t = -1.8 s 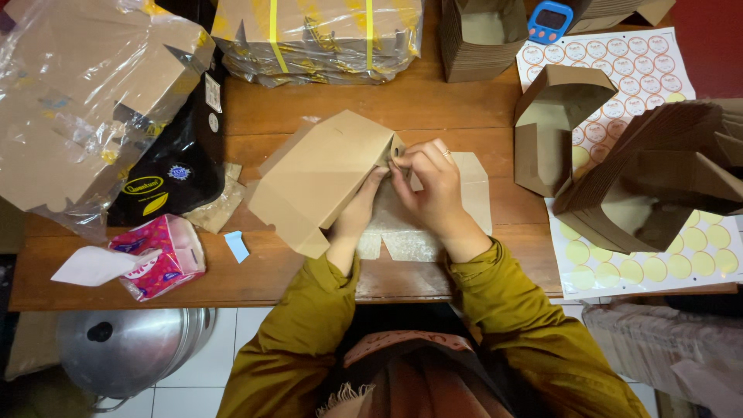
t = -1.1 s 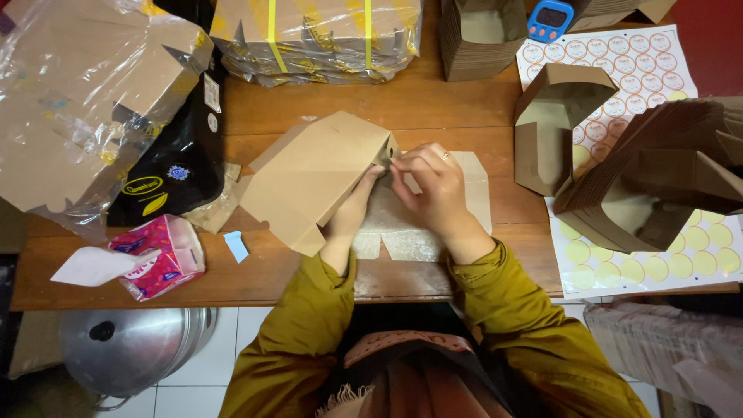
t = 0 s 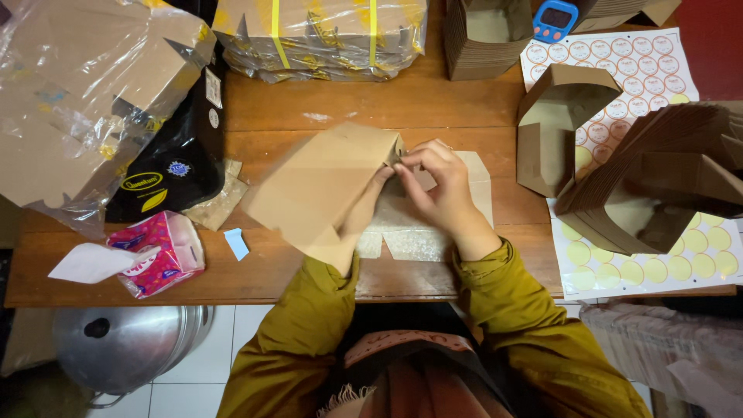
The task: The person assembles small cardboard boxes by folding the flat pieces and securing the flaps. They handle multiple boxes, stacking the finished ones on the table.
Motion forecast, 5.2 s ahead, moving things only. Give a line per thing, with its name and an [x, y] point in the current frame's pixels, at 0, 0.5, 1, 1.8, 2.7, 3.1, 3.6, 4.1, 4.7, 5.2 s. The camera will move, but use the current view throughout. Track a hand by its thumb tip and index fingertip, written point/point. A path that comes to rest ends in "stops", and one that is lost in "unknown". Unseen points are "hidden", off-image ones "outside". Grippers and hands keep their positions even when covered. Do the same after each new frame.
brown cardboard clamshell box: [323, 192] [319, 180] [332, 148] [429, 161] [411, 208] [386, 210] [392, 191] [382, 185] [380, 183] [376, 179]
left hand: [393, 170]/[371, 158] [382, 166]/[369, 159] [360, 157]/[347, 141] [351, 167]/[357, 163] [390, 222]/[390, 216] [418, 196]/[413, 172] [410, 169]/[405, 157] [403, 156]/[403, 150] [406, 172]/[399, 164] [399, 173]/[392, 163]
right hand: [396, 166]/[399, 165] [392, 169]/[397, 168] [375, 192]/[370, 175] [444, 158]/[448, 137] [416, 200]/[420, 197] [408, 197]/[425, 161] [411, 158]/[416, 156] [415, 152]/[412, 152] [412, 161]/[413, 155] [409, 165]/[406, 160]

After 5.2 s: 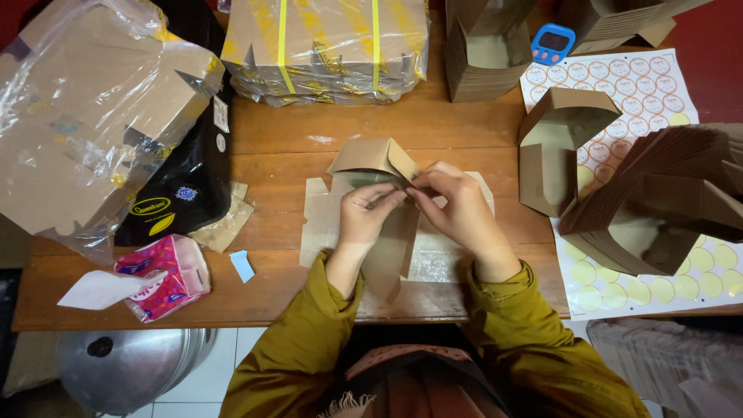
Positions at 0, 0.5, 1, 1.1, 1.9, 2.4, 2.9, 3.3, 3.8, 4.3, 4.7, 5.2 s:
brown cardboard clamshell box: [381, 203] [378, 204] [374, 202] [374, 197] [353, 178] [382, 185] [385, 173] [393, 167] [388, 164] [344, 207] [345, 190] [348, 180]
left hand: [403, 196]/[397, 185] [400, 195]/[394, 184] [397, 193]/[388, 180] [388, 189]/[384, 175] [366, 180]/[349, 157] [374, 181]/[380, 161] [394, 203]/[380, 157] [401, 248]/[407, 208] [407, 242]/[413, 224] [396, 214]/[401, 209] [402, 203]/[400, 191] [403, 198]/[403, 184]
right hand: [414, 191]/[411, 186] [411, 191]/[408, 186] [404, 195]/[404, 195] [403, 194]/[401, 195] [387, 206]/[380, 174] [392, 187]/[404, 166] [397, 187]/[391, 183] [395, 191]/[395, 177] [393, 208]/[405, 152] [404, 202]/[405, 204] [405, 188]/[410, 190] [409, 185]/[408, 189]

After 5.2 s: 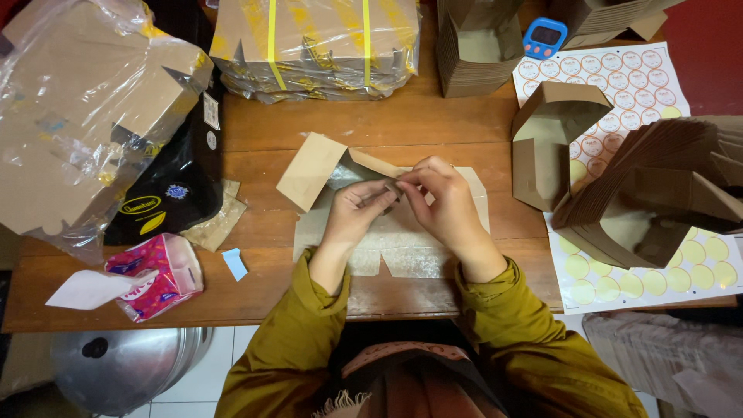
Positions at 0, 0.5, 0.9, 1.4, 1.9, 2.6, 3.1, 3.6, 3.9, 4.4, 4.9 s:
brown cardboard clamshell box: [339, 176] [325, 190] [323, 187] [320, 173] [322, 190] [324, 193] [320, 170] [320, 173] [321, 173] [321, 166] [328, 135]
left hand: [395, 193]/[395, 180] [397, 191]/[392, 184] [394, 189]/[392, 186] [392, 185]/[388, 177] [397, 185]/[394, 179] [391, 183]/[388, 174] [385, 184]/[381, 174] [387, 184]/[381, 176] [387, 186]/[382, 175] [385, 185]/[382, 173] [349, 179]/[342, 166]
right hand: [400, 180]/[399, 184] [403, 181]/[400, 183] [400, 181]/[398, 180] [397, 178]/[391, 176] [399, 180]/[397, 180] [396, 180]/[392, 179] [397, 183]/[393, 180] [398, 179]/[391, 177] [396, 182]/[389, 181] [393, 182]/[389, 183] [392, 182]/[408, 131]

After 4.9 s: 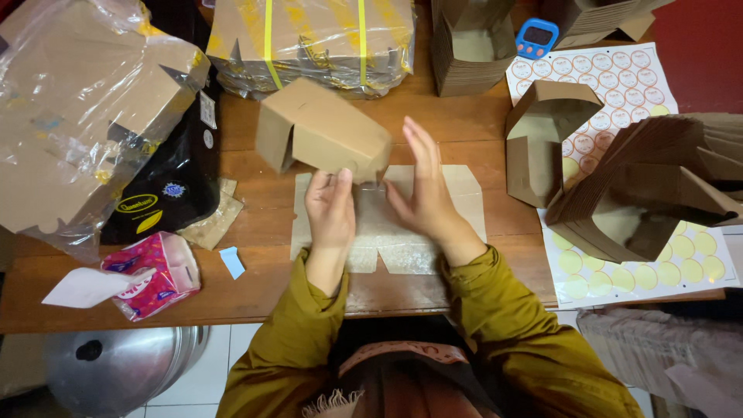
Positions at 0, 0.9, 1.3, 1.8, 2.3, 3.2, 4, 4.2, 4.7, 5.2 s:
brown cardboard clamshell box: [325, 131] [383, 158] [371, 157] [371, 179] [354, 183] [357, 171] [397, 159] [405, 189] [394, 203] [394, 212]
left hand: [346, 175]/[339, 162] [406, 167]/[391, 171] [396, 170]/[395, 170] [403, 183]/[401, 186] [399, 176]/[388, 178] [390, 179]/[382, 175] [404, 190]/[401, 178] [334, 168]/[332, 143] [333, 178]/[372, 137] [353, 159]/[374, 147]
right hand: [388, 177]/[404, 126] [411, 170]/[422, 171] [411, 171]/[416, 169] [409, 173]/[412, 171] [406, 184]/[405, 180] [396, 181]/[396, 177] [414, 172]/[455, 141] [441, 168]/[462, 126] [436, 161]/[416, 132] [414, 166]/[405, 142]

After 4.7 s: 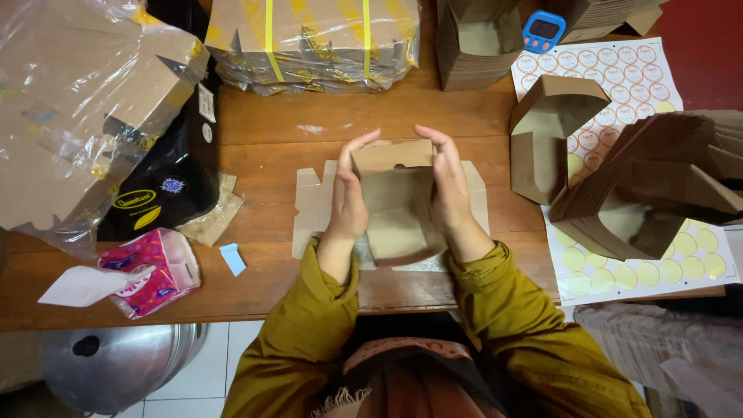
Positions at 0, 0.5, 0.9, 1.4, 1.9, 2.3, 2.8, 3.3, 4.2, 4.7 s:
brown cardboard clamshell box: [398, 200] [398, 209] [406, 222] [399, 231] [398, 233] [394, 236] [397, 239] [396, 240] [401, 248] [404, 256]
left hand: [337, 173]/[376, 131] [357, 154]/[378, 142] [379, 163]/[380, 171] [371, 160]/[369, 184] [381, 163]/[376, 179] [385, 165]/[383, 179] [394, 171]/[389, 182] [394, 170]/[389, 172] [397, 181]/[392, 185] [403, 187]/[400, 196]
right hand: [442, 157]/[421, 127] [418, 162]/[410, 138] [411, 168]/[415, 159] [413, 165]/[409, 178] [412, 166]/[415, 189] [408, 169]/[405, 182] [406, 175]/[414, 191] [404, 177]/[405, 181] [405, 185]/[406, 188] [408, 189]/[412, 204]

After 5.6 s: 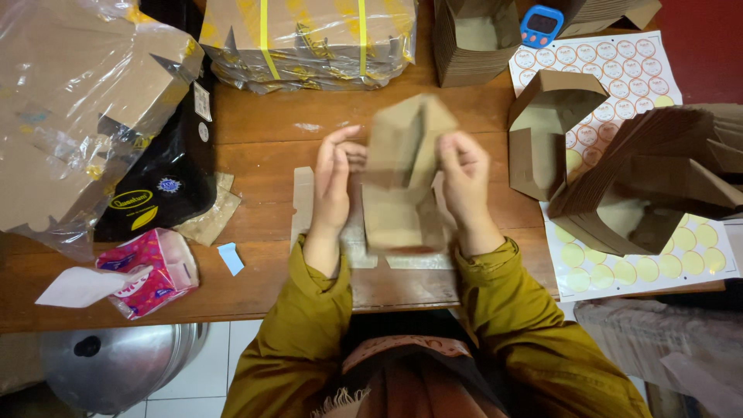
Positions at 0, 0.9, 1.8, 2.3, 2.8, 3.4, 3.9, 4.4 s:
brown cardboard clamshell box: [409, 174] [422, 151] [421, 143] [535, 168] [483, 154] [395, 139] [369, 143] [355, 107]
brown cardboard clamshell box: [548, 131] [548, 131] [548, 131] [548, 131] [548, 131] [544, 130] [429, 96] [398, 135]
left hand: [338, 151]/[355, 129] [401, 199]/[403, 169] [417, 179]/[385, 134] [530, 202]/[499, 147] [478, 189]/[450, 142] [384, 172]/[371, 136] [360, 163]/[339, 135] [333, 146]/[333, 137]
right hand: [446, 135]/[437, 150] [457, 121]/[441, 139] [481, 190]/[480, 167] [571, 250]/[610, 226] [577, 230]/[599, 213] [533, 97]/[551, 81] [418, 177]/[416, 158] [405, 208]/[386, 207]

